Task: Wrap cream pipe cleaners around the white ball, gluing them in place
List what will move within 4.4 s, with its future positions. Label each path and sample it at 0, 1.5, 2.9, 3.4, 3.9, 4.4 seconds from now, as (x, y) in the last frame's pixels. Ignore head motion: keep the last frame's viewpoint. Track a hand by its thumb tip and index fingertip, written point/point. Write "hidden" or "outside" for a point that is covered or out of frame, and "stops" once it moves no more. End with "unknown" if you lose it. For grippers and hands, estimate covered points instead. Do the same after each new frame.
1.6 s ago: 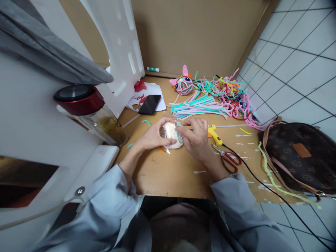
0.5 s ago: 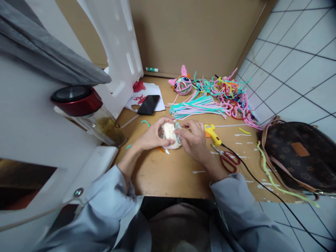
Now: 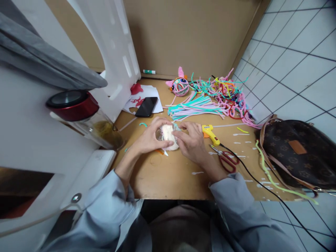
left hand: (173, 143)/(172, 126) (177, 156)/(178, 129) (174, 150)/(177, 130) (174, 150)/(177, 130) (175, 149)/(177, 130) (172, 147)/(176, 128)
right hand: (178, 136)/(172, 135) (178, 136)/(174, 134) (183, 133)/(178, 130) (182, 133)/(183, 138) (194, 114)/(189, 117) (212, 105)/(216, 103)

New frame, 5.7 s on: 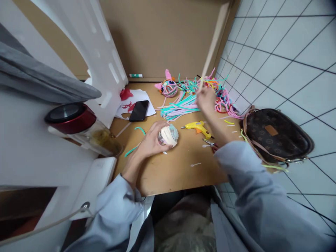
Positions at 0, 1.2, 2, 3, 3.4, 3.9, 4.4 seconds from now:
yellow hot glue gun: (197, 127) (196, 126) (197, 117) (192, 122) stops
cream pipe cleaner: (212, 49) (167, 120) stops
right hand: (194, 97)/(190, 102) (196, 130)/(202, 127) (192, 122)/(197, 119) (193, 129)/(197, 122) stops

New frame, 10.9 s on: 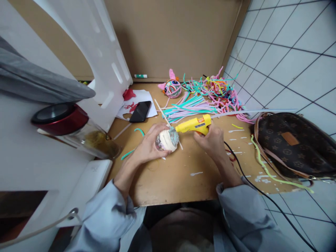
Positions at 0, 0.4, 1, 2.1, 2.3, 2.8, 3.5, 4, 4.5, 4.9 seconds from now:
yellow hot glue gun: (196, 125) (195, 124) (195, 125) (202, 124) (203, 126) (205, 130) stops
cream pipe cleaner: (168, 122) (168, 122) (168, 122) (168, 122) (168, 122) (168, 122) (216, 135) (200, 178) (196, 184) (196, 184)
right hand: (196, 132)/(199, 126) (195, 132)/(199, 126) (196, 132)/(198, 125) (200, 129)/(205, 128) (202, 130)/(206, 132) (183, 140)/(184, 141) (186, 125)/(190, 125) (179, 136)/(174, 137) (176, 141)/(171, 142) (175, 142)/(170, 142)

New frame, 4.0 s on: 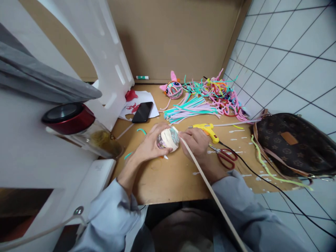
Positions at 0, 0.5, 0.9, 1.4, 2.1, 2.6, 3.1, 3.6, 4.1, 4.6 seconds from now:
cream pipe cleaner: (203, 176) (200, 182) (199, 183) (203, 183) (206, 183) (204, 184) (206, 183) (206, 183) (207, 185) (186, 191)
left hand: (171, 148)/(171, 129) (171, 148)/(171, 130) (172, 149)/(172, 130) (172, 149)/(172, 130) (172, 149)/(172, 130) (173, 149)/(172, 130) (173, 149)/(174, 130) (173, 150)/(173, 130) (176, 154)/(174, 130) (171, 149)/(174, 131)
right hand: (182, 136)/(177, 137) (179, 141)/(175, 142) (178, 142)/(173, 141) (178, 141)/(174, 141) (179, 141)/(175, 143) (178, 140)/(176, 143) (178, 141)/(175, 143) (178, 141)/(175, 143) (176, 142)/(174, 142) (175, 144)/(173, 143)

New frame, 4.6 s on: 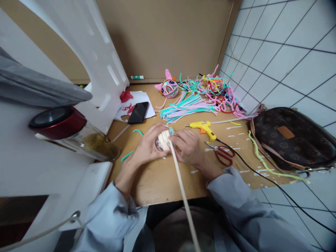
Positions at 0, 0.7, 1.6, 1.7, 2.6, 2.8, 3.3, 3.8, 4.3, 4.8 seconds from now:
cream pipe cleaner: (183, 190) (168, 190) (169, 191) (172, 190) (155, 192) (159, 192) (169, 185) (182, 184) (200, 181) (222, 173)
right hand: (171, 144)/(169, 142) (183, 140)/(173, 123) (175, 137)/(170, 136) (177, 135)/(171, 133) (181, 129)/(176, 129) (181, 129)/(175, 130) (171, 150)/(163, 141) (172, 147)/(165, 145) (175, 142)/(168, 142) (173, 143)/(167, 143)

